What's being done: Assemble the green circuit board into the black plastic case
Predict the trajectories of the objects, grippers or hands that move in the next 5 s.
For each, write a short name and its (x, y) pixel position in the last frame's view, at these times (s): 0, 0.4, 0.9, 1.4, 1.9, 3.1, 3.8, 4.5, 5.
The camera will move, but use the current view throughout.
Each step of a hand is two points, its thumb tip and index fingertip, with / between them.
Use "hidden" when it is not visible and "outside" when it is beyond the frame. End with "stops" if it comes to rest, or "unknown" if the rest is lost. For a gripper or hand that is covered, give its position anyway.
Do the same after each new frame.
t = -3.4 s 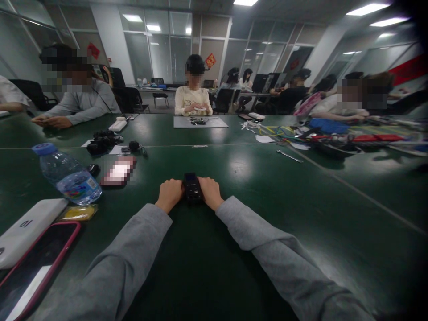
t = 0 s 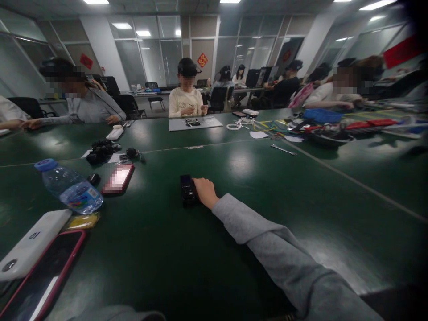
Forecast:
right hand: (195, 184)/(192, 184) (194, 184)/(193, 185) (194, 184)/(191, 183) (194, 184)/(191, 183) (194, 184)/(191, 182) (194, 184)/(192, 181) (194, 179)/(192, 184) (195, 180)/(188, 181) (194, 178)/(187, 175)

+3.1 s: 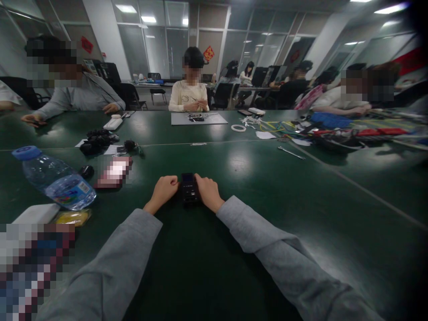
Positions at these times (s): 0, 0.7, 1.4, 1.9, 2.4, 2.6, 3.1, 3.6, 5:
left hand: (175, 183)/(170, 186) (186, 180)/(176, 189) (186, 179)/(176, 188) (186, 179)/(178, 188) (184, 175)/(179, 187) (184, 175)/(179, 186) (183, 175)/(181, 186) (183, 175)/(180, 186) (174, 170)/(176, 187)
right hand: (197, 183)/(195, 179) (198, 178)/(195, 183) (199, 179)/(191, 180) (198, 178)/(190, 174) (198, 178)/(189, 176) (198, 178)/(189, 176) (196, 180)/(186, 179) (197, 180)/(188, 179) (186, 198)/(190, 176)

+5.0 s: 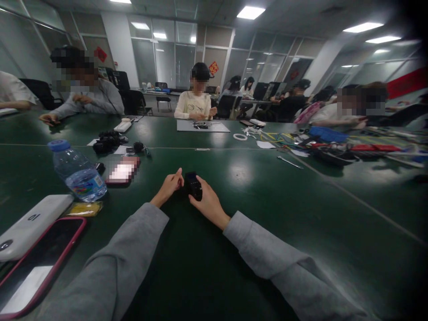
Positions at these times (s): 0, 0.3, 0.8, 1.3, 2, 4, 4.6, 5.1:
black plastic case: (193, 185) (203, 177) (211, 175) (209, 177) (208, 179) (361, 218) stops
right hand: (191, 196)/(196, 176) (200, 186)/(209, 166) (209, 183)/(213, 167) (210, 181)/(212, 173) (219, 175)/(216, 175) (281, 191)/(294, 172) (197, 189)/(193, 179) (199, 184)/(198, 178)

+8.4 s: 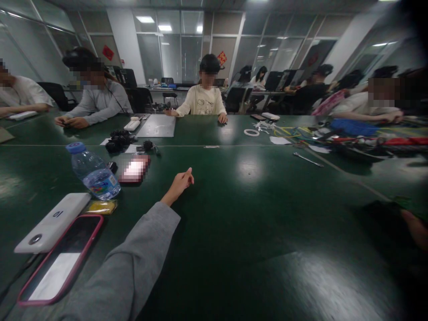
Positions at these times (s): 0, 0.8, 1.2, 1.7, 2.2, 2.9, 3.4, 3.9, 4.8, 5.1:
black plastic case: (387, 226) (318, 181) (202, 182) (207, 173) (206, 175) stops
green circuit board: hidden (319, 176) (200, 178) (207, 171) (205, 173) stops
left hand: (192, 169)/(193, 183) (192, 169)/(193, 183) (187, 166)/(191, 165) (191, 168)/(196, 175) (194, 170)/(196, 176) (187, 167)/(192, 173) (193, 171)/(194, 177) (200, 177)/(198, 173) (199, 177)/(197, 169) (199, 176)/(196, 169)

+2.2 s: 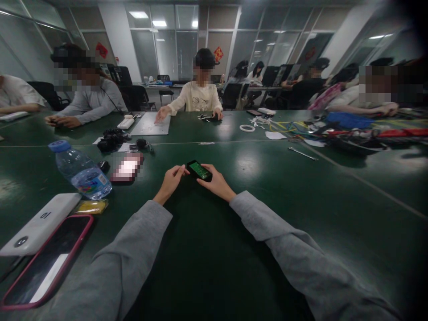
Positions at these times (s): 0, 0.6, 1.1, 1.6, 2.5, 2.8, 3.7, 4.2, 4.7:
left hand: (185, 167)/(189, 172) (179, 163)/(184, 170) (185, 167)/(187, 174) (192, 173)/(191, 169) (192, 173)/(189, 165) (191, 173)/(189, 165) (187, 172)/(184, 170) stops
right hand: (198, 181)/(201, 165) (210, 166)/(210, 161) (212, 165)/(210, 162) (203, 176)/(207, 166) (204, 180)/(204, 169) (201, 179)/(203, 168) (203, 174)/(200, 169) (205, 174)/(200, 168) (207, 170)/(206, 164)

